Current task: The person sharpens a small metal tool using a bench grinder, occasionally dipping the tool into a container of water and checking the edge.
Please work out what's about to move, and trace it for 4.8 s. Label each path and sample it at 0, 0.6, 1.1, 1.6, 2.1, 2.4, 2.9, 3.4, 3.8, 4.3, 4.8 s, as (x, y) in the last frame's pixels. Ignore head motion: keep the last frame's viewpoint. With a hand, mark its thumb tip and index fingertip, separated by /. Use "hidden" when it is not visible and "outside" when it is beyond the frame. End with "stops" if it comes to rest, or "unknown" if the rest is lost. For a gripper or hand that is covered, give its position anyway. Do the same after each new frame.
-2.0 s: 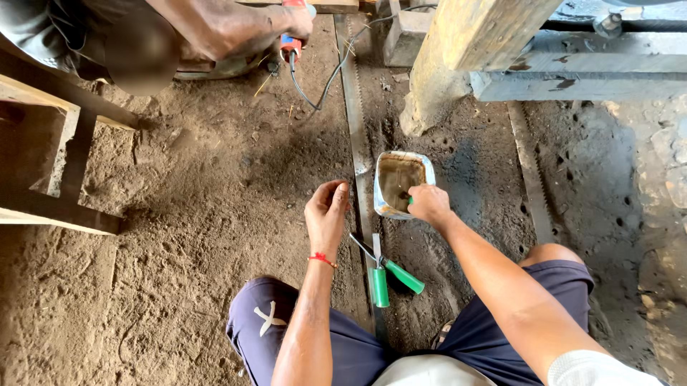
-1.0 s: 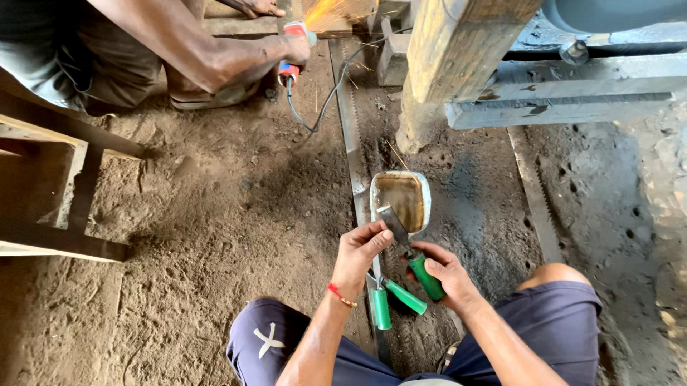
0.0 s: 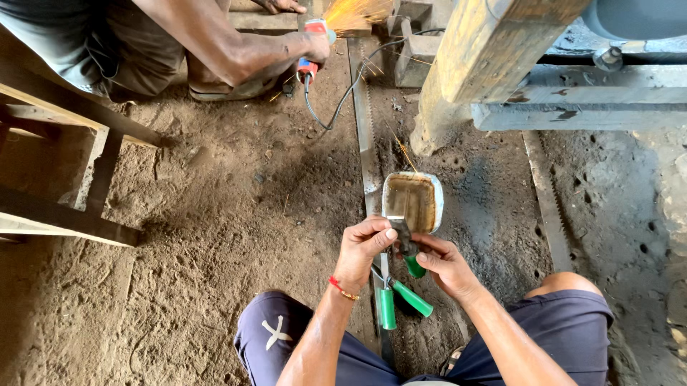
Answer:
wide chisel with green handle: (408, 247) (407, 243) (409, 243) (414, 240) (415, 234) (413, 234) (434, 224) (543, 142) (579, 92) (575, 91) (574, 88)
left hand: (392, 233)/(393, 229) (391, 232)/(392, 225) (392, 233)/(395, 226) (389, 230)/(393, 221) (383, 226)/(388, 214) (383, 224)/(388, 213) (409, 214)/(411, 213) (549, 110)/(529, 102) (600, 46)/(573, 54) (592, 45)/(570, 53) (591, 43)/(565, 54)
right hand: (417, 257)/(405, 237) (417, 254)/(411, 233) (417, 255)/(411, 234) (415, 256)/(416, 233) (418, 251)/(423, 232) (420, 251)/(427, 233) (434, 242)/(450, 219) (515, 178)/(563, 139) (550, 133)/(602, 91) (544, 135)/(597, 87) (544, 134)/(598, 84)

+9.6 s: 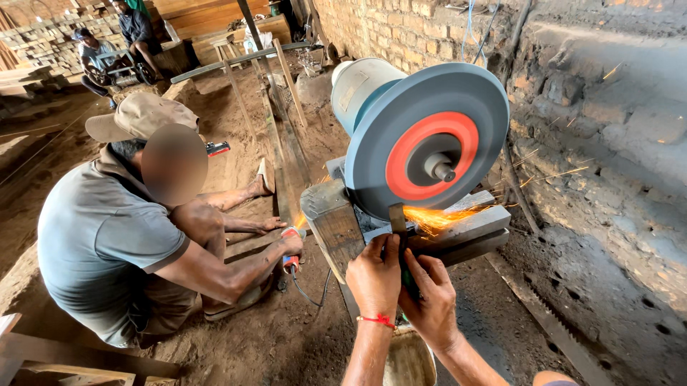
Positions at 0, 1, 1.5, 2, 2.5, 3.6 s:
wide chisel with green handle: (404, 254) (404, 254) (404, 254) (415, 352) (420, 369) (406, 384)
left hand: (392, 235)/(389, 235) (394, 234)/(391, 234) (393, 232)/(389, 234) (408, 338)/(400, 320) (329, 359)/(327, 355) (386, 375)/(381, 367)
right hand: (405, 285)/(409, 250) (405, 282)/(410, 249) (405, 281)/(408, 247) (418, 361)/(423, 333) (428, 377)/(420, 365) outside/(407, 376)

